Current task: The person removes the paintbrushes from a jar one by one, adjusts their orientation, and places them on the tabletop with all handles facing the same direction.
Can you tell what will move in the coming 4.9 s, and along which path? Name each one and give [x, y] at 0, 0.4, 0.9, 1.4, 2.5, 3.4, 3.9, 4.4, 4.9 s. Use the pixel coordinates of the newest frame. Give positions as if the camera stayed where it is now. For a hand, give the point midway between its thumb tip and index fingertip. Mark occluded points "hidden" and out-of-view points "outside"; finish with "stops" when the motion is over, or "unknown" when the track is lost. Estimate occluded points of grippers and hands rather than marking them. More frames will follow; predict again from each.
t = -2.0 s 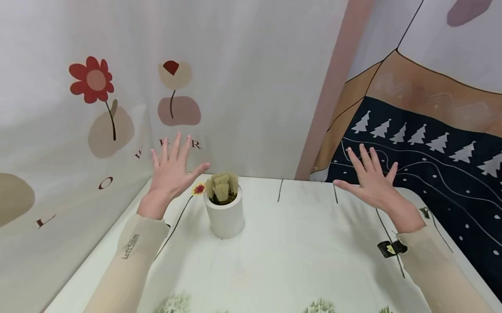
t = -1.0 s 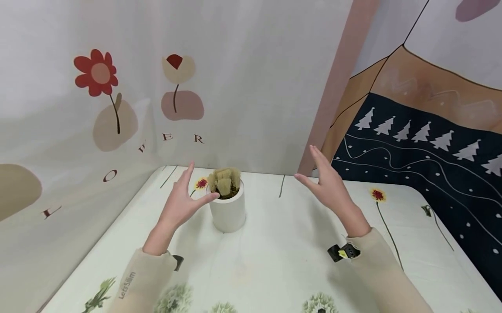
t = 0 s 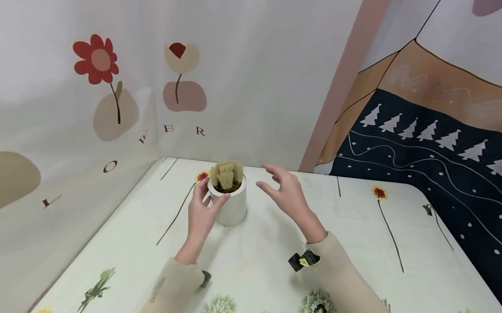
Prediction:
medium paintbrush with orange handle: hidden hidden [237, 175] [237, 174] [243, 162] [269, 145] [282, 151] [286, 160] [287, 169]
right hand: [253, 174] [238, 173] [231, 172] [232, 170] [242, 147] [275, 125] [286, 131] [290, 140] [291, 150]

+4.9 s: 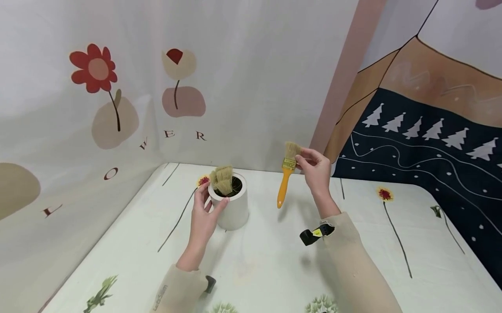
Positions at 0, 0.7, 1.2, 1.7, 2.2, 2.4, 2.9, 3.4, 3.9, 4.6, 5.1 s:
medium paintbrush with orange handle: [287, 172] [283, 185] [280, 195] [280, 200] [280, 204] [280, 205] [280, 205] [277, 211] stops
right hand: [291, 153] [286, 166] [283, 174] [282, 181] [281, 185] [280, 186] [280, 187] [281, 183] [273, 177] [253, 173] [237, 175]

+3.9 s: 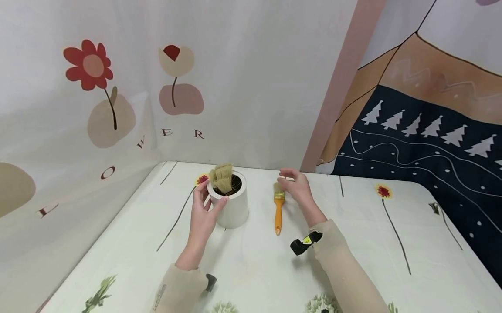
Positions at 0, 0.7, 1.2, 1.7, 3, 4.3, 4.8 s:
narrow paintbrush with orange handle: hidden hidden hidden [224, 185] [225, 186] [262, 161] [275, 165]
right hand: [273, 175] [253, 171] [236, 173] [222, 179] [220, 185] [265, 142] [279, 145]

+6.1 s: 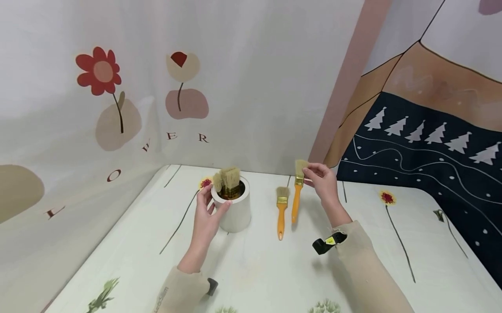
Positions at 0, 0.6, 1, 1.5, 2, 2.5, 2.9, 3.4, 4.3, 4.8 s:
narrow paintbrush with orange handle: [298, 189] [297, 203] [301, 207] [301, 208] stops
right hand: [299, 167] [296, 182] [296, 190] [294, 192] [295, 188] [285, 181] [268, 177] [244, 174] [225, 178] [226, 179]

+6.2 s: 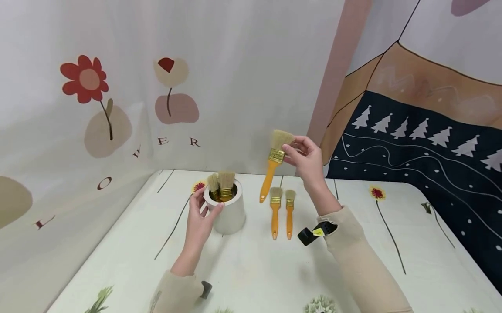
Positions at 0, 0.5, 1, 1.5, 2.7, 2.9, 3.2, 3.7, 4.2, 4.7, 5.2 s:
wide paintbrush with orange handle: [274, 163] [296, 177] [301, 193] [305, 201] [300, 207] stops
right hand: [279, 143] [300, 159] [303, 178] [303, 189] [305, 191] [306, 190] [304, 188] [292, 187] [272, 185] [244, 177] [227, 174]

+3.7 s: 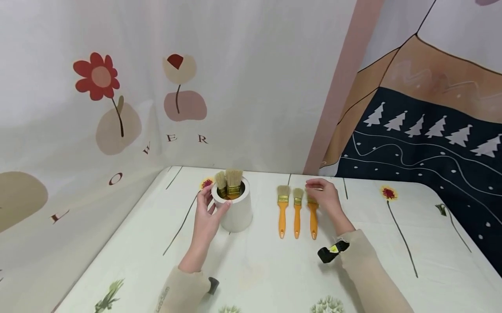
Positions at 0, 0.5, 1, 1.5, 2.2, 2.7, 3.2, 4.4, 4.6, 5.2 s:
wide paintbrush with orange handle: [234, 188] [234, 188] [234, 188] [234, 188] [232, 188] [230, 189] [226, 190] [241, 170] [245, 165] [260, 156]
right hand: [300, 186] [280, 184] [252, 175] [235, 172] [228, 177] [229, 180] [225, 182] [243, 158] [251, 147] [268, 136]

